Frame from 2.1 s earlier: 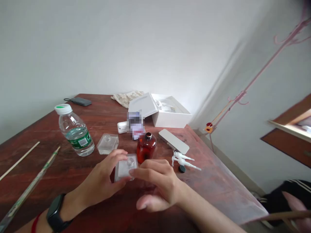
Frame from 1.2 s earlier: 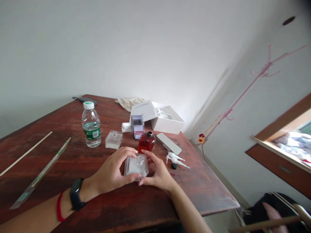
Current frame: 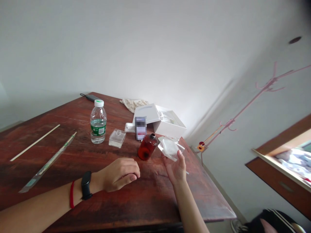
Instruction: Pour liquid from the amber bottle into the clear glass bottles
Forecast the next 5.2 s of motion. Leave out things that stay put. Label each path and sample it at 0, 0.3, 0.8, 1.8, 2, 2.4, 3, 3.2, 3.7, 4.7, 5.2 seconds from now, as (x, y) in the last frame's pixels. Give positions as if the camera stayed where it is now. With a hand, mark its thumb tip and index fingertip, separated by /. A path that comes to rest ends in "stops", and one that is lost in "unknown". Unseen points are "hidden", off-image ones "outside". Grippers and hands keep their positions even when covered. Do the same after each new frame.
square clear glass bottle: (169, 148) (169, 148) (170, 149) (161, 157) (155, 160) (146, 164) (146, 164) (148, 163) (163, 151) (171, 146) (170, 145)
amber bottle: (147, 148) (147, 148) (147, 148) (147, 148) (147, 148) (147, 148) (147, 148) (147, 148) (147, 148) (147, 144) (134, 150)
left hand: (137, 178)/(139, 184) (136, 180)/(138, 185) (138, 180)/(137, 186) (141, 178)/(145, 174) (143, 178)/(142, 159) (145, 180)/(141, 158) (143, 178)/(141, 158) (143, 177)/(143, 154) (139, 168)/(141, 153) (150, 155)/(146, 137) (134, 158)/(133, 144)
right hand: (178, 149)/(173, 143) (177, 149)/(173, 144) (179, 148)/(174, 143) (170, 158)/(159, 146) (164, 164)/(156, 148) (154, 174)/(149, 153) (150, 183)/(146, 153) (149, 179)/(148, 152) (165, 160)/(166, 143) (171, 152)/(174, 143) (171, 151)/(172, 141)

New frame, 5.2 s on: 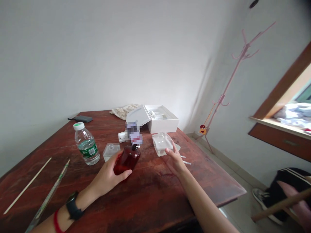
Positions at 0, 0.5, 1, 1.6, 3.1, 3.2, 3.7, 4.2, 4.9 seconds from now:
square clear glass bottle: (162, 144) (152, 134) (147, 145) (142, 150) (144, 151) (143, 151) (144, 150) stops
amber bottle: (127, 161) (116, 163) (116, 161) (115, 164) (117, 166) stops
left hand: (130, 169)/(127, 155) (121, 172)/(117, 155) (120, 172)/(116, 153) (120, 173)/(117, 153) (122, 178)/(119, 155) (121, 178)/(118, 155) (122, 179)/(119, 155) (122, 181)/(119, 156) (123, 182)/(120, 156)
right hand: (164, 150)/(164, 138) (157, 137)/(152, 128) (151, 150)/(146, 137) (146, 157)/(144, 143) (146, 159)/(144, 140) (146, 159)/(145, 140) (148, 158)/(146, 139) stops

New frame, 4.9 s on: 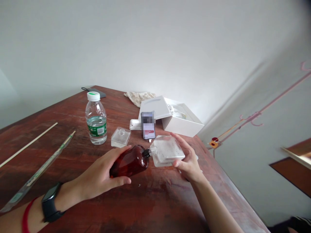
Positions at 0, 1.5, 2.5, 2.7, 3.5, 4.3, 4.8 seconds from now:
left hand: (129, 179)/(131, 146) (131, 184)/(132, 149) (131, 183)/(132, 149) (132, 183)/(132, 149) stops
right hand: (174, 164)/(168, 133) (176, 166)/(175, 138) (175, 166)/(178, 141) stops

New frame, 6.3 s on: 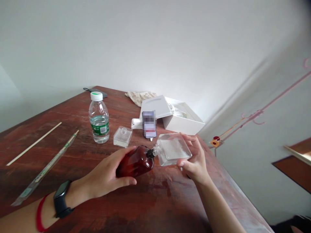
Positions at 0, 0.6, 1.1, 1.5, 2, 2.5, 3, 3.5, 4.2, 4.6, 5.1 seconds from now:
square clear glass bottle: (173, 149) (173, 152) (177, 157) (178, 161) (178, 160) (177, 159) (177, 157) (176, 157) (173, 155) (172, 155) (171, 154)
amber bottle: (135, 162) (134, 164) (134, 167) stops
left hand: (136, 182)/(135, 148) (135, 184)/(134, 149) (135, 188)/(137, 151) (136, 192)/(139, 153) (135, 192)/(139, 152) (136, 192)/(140, 153) (136, 188)/(139, 152) stops
right hand: (176, 162)/(181, 137) (176, 166)/(183, 140) (180, 172)/(189, 144) (182, 178)/(191, 147) (182, 179)/(191, 147) (181, 174)/(190, 145) (179, 174)/(189, 143) (179, 174)/(188, 142) (174, 170)/(184, 141) stops

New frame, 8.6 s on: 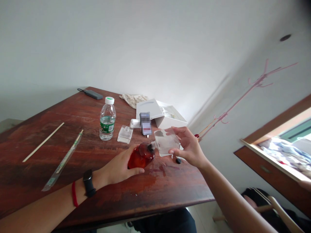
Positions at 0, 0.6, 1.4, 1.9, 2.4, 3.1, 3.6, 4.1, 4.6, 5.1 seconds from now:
right hand: (169, 152)/(172, 133) (169, 152)/(172, 133) (168, 152)/(171, 132) (167, 154)/(169, 131) (166, 153)/(168, 132) (165, 153)/(167, 130) (165, 152)/(165, 130) stops

